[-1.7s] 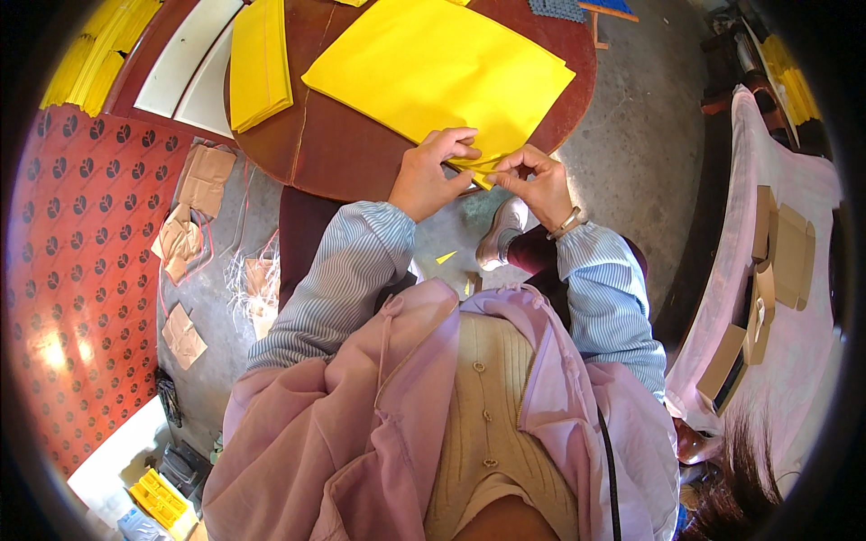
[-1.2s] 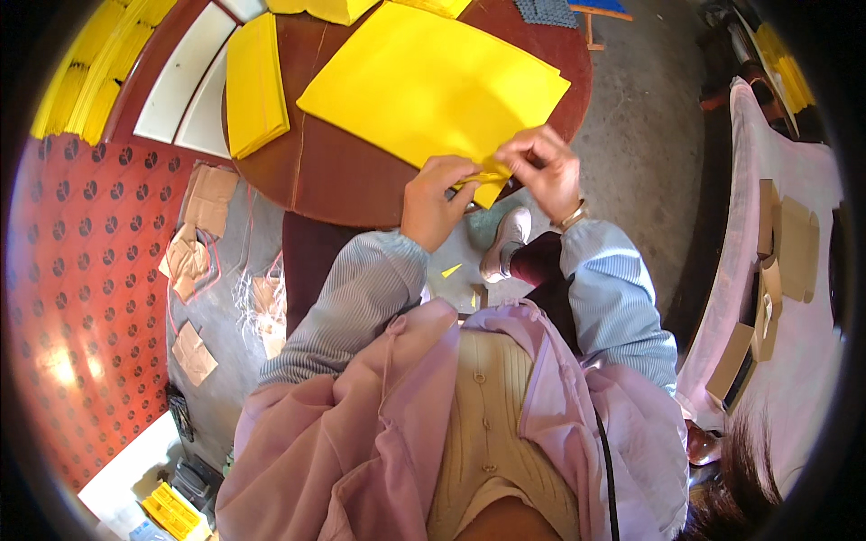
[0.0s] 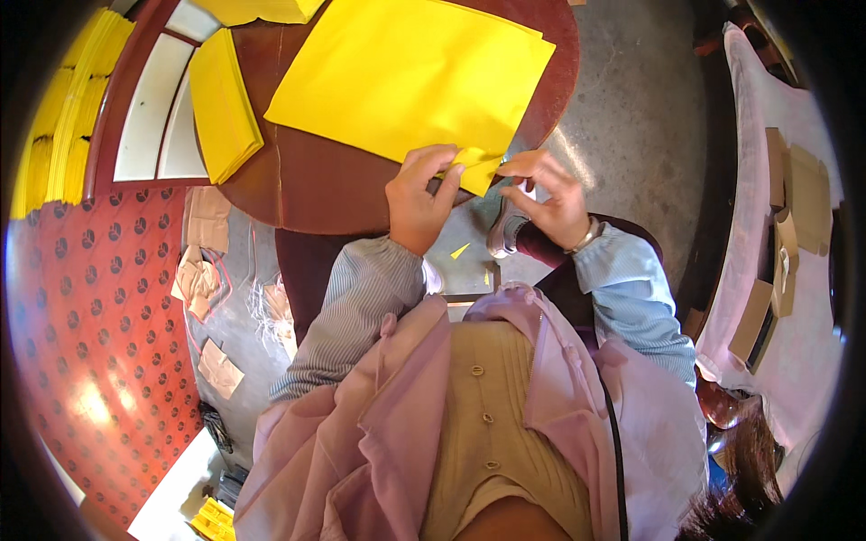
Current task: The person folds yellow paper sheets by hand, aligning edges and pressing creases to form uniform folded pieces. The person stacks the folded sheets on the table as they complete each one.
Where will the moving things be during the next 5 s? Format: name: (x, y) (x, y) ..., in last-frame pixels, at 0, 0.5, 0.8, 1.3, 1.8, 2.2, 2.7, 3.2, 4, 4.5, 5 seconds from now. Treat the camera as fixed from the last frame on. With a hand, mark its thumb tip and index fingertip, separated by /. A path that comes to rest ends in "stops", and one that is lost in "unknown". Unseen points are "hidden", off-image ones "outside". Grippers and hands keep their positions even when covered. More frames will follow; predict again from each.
right hand: (506, 189)/(507, 172) (490, 185)/(484, 173) (487, 178)/(486, 168) (485, 173)/(487, 164) (488, 176)/(490, 166) (485, 175)/(488, 163) (486, 175)/(487, 167) (486, 179)/(488, 166) stops

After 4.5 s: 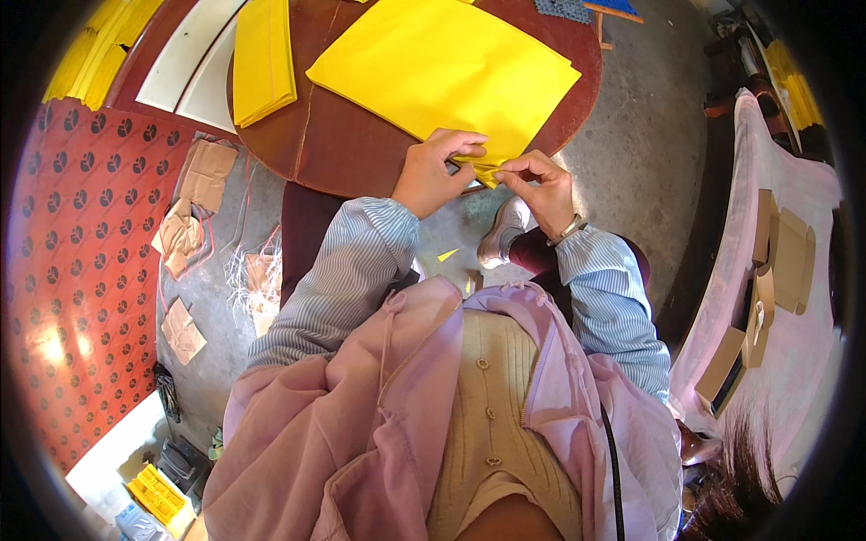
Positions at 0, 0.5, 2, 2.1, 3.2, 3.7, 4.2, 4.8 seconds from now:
bunch of yellow paper sheets: (447, 70) (446, 70) (447, 72) (446, 71) (449, 66) (456, 74) (458, 86) (454, 89)
thin stack of flat yellow paper: (447, 74) (447, 74) (447, 74) (447, 74) (447, 74) (455, 80) (458, 88) (459, 81)
left hand: (472, 166)/(481, 138) (474, 160)/(478, 137) (472, 165)/(480, 138) (472, 164)/(480, 137) (476, 169)/(484, 145) (380, 77)/(382, 51) (429, 101)/(447, 85) (362, 77)/(365, 47)
right hand: (499, 177)/(502, 169) (499, 180)/(502, 171) (502, 173)/(506, 163) (504, 172)/(508, 161) (493, 171)/(496, 143) (514, 174)/(497, 151) (542, 172)/(525, 156) (562, 138)/(552, 135)

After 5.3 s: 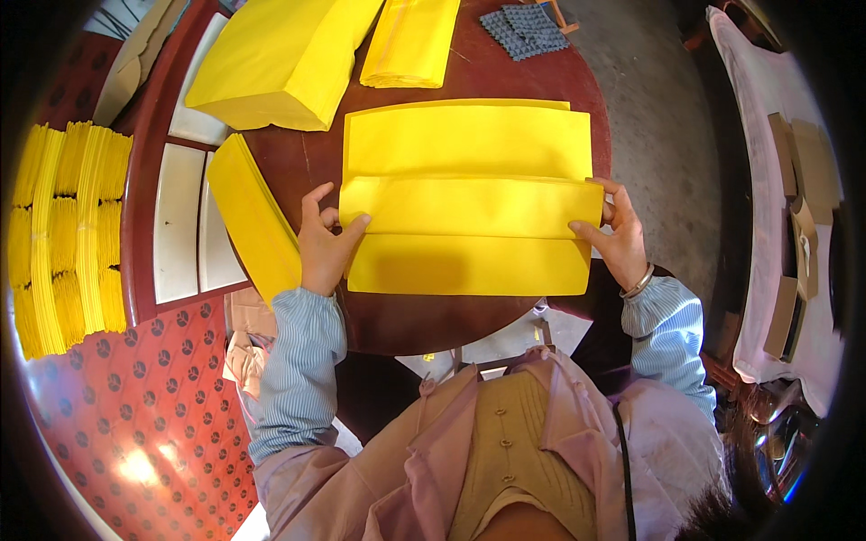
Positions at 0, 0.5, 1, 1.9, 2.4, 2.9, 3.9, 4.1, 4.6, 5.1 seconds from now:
bunch of yellow paper sheets: (471, 206) (468, 211) (474, 207) (470, 193) (462, 189) (453, 180) (469, 164) (467, 185) (461, 223) (459, 228)
left hand: (364, 218)/(332, 187) (363, 227)/(318, 188) (382, 230)/(389, 208) (445, 205)/(377, 166) (432, 221)/(413, 208) (474, 189)/(461, 183) (419, 169)/(449, 149) (440, 195)/(463, 154) (473, 219)/(473, 172) (378, 266)/(390, 242)
right hand: (572, 225)/(588, 184) (570, 226)/(592, 183) (563, 226)/(587, 176) (534, 217)/(549, 176) (534, 207)/(546, 167) (538, 205)/(544, 166) (545, 185)/(555, 128) (572, 192)/(573, 150) (576, 215)/(567, 201) (560, 229)/(542, 206)

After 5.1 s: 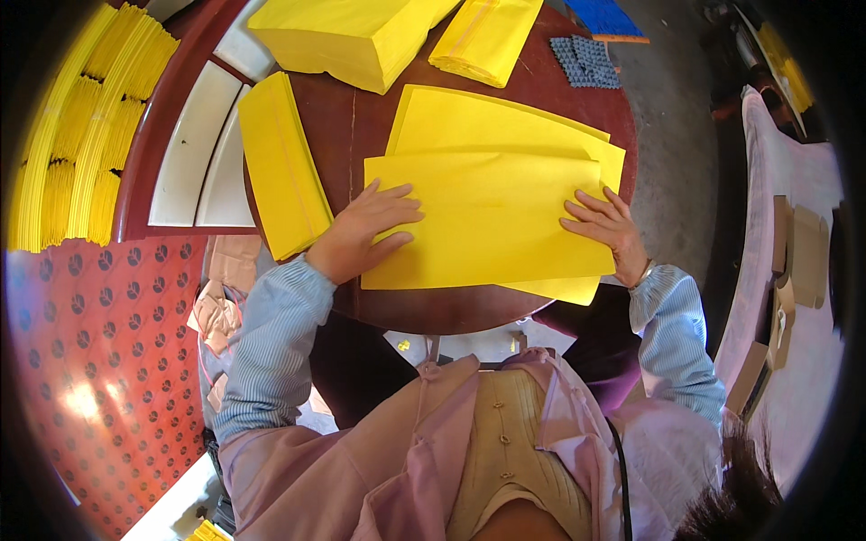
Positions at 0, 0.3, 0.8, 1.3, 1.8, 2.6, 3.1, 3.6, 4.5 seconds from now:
bunch of yellow paper sheets: (487, 220) (488, 204) (480, 182) (484, 189) (485, 196) (479, 198) (479, 195) (488, 192) (488, 188)
left hand: (400, 237)/(418, 217) (363, 241)/(392, 214) (388, 225)/(369, 173) (394, 227)/(367, 181) (383, 209)/(352, 181) (384, 214)/(343, 177) (373, 200)/(367, 170) (465, 193)/(438, 150) (436, 187)/(400, 147)
right hand: (575, 245)/(564, 221) (590, 215)/(581, 203) (586, 210)/(586, 189) (580, 225)/(610, 159) (593, 212)/(610, 174) (592, 213)/(591, 197) (590, 211)/(587, 195) (585, 204)/(585, 191) (547, 188)/(560, 150)

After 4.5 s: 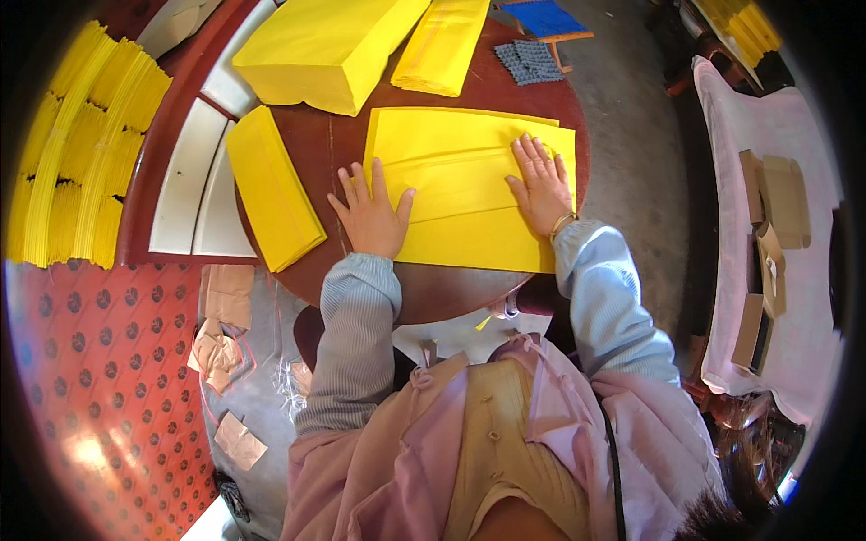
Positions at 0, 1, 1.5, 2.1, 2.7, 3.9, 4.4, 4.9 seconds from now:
bunch of yellow paper sheets: (457, 187) (470, 180) (470, 188) (473, 190) (470, 186) (470, 185) (485, 195) (497, 192)
left hand: (410, 193)/(375, 162) (454, 203)/(447, 171) (445, 216)/(432, 219) (443, 216)/(441, 213) (434, 223)/(426, 217) (426, 228)/(418, 221) (420, 220)/(412, 221) (439, 213)/(451, 198)
right hand: (511, 179)/(517, 143) (485, 193)/(476, 171) (500, 211)/(500, 202) (510, 226)/(512, 217) (475, 217)/(470, 206) (474, 231)/(469, 215) (542, 218)/(545, 211) (559, 212)/(563, 201)

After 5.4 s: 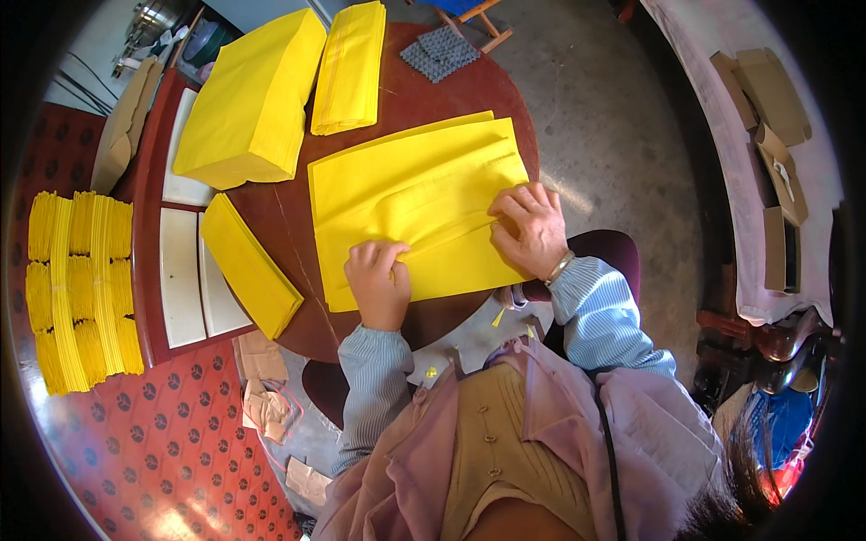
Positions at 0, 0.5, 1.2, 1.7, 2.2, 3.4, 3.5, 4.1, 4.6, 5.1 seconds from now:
bunch of yellow paper sheets: (444, 203) (417, 214) (426, 215) (426, 215) (423, 208) (434, 245) (433, 252) (235, 256) (260, 254) (255, 258)
left hand: (399, 259)/(403, 248) (405, 249)/(397, 240) (423, 225)/(387, 186) (436, 227)/(403, 187) (430, 226)/(382, 192) (435, 260)/(443, 240) (426, 266)/(432, 246) (230, 262)/(233, 250) (248, 256)/(246, 253) (270, 255)/(235, 243)
right hand: (501, 224)/(497, 212) (466, 226)/(459, 218) (490, 222)/(492, 211) (472, 233)/(471, 215) (453, 198)/(455, 152) (520, 223)/(498, 207) (517, 241)/(493, 223) (278, 287)/(271, 269) (287, 263)/(300, 268) (284, 260)/(297, 264)

